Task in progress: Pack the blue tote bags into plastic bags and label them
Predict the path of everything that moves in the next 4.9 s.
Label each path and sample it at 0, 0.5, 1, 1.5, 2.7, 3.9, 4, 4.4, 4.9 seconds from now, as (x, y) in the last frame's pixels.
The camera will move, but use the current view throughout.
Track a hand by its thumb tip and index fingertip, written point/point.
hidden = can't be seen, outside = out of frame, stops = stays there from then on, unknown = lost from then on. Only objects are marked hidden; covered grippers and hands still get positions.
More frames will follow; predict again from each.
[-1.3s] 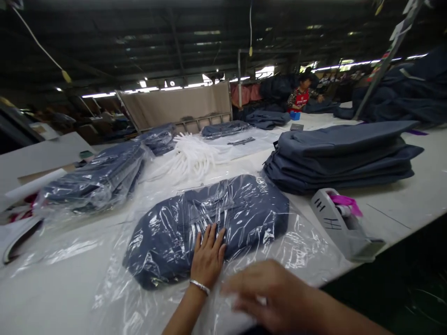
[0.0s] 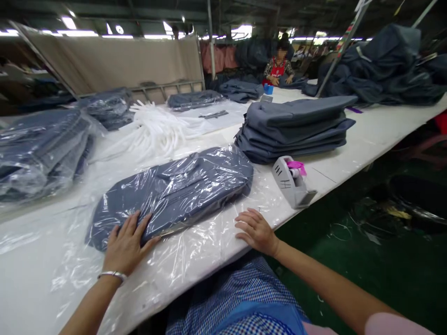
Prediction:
blue tote bag in clear plastic bag: (175, 197) (174, 197) (171, 199) (169, 199) (180, 197) (179, 198) (180, 198) (188, 195) (194, 193)
left hand: (158, 235)/(150, 214) (155, 233)/(149, 213) (153, 233)/(149, 213) (154, 233)/(149, 213) (127, 256)/(152, 235) (154, 255)/(151, 238) (153, 254)/(151, 238) (149, 271)/(144, 251) (96, 285)/(110, 266)
right hand: (239, 234)/(235, 227) (244, 227)/(236, 227) (254, 210)/(248, 209) (264, 217)/(258, 208) (251, 200)/(234, 198) (224, 209)/(219, 209) (218, 198)/(217, 198) (214, 194)/(218, 196) (214, 194)/(218, 196)

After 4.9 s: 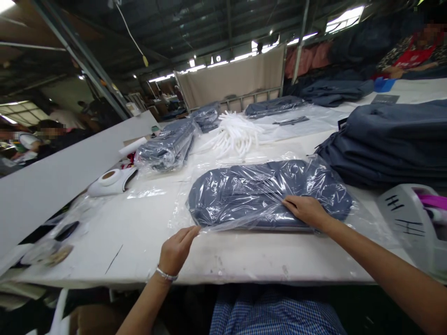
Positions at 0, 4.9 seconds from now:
blue tote bag in clear plastic bag: (265, 195) (248, 199)
right hand: (284, 202)/(287, 206) (327, 198)/(340, 209)

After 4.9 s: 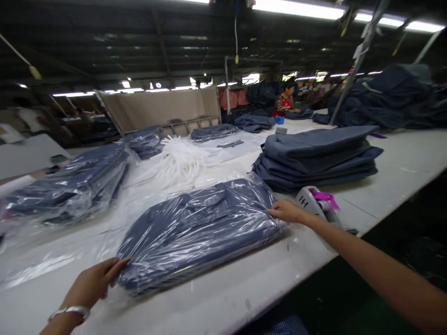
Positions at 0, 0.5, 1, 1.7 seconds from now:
blue tote bag in clear plastic bag: (201, 233) (215, 224) stops

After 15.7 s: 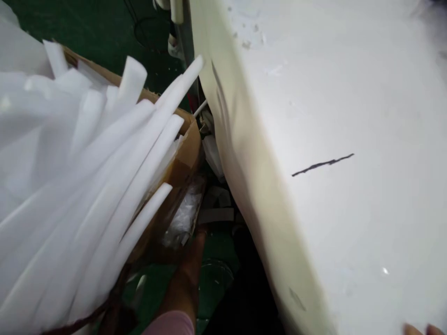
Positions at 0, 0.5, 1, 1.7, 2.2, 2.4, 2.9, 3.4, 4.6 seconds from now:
white barcode label strip: (216, 215) (216, 215) (220, 242) hidden hidden hidden hidden hidden hidden

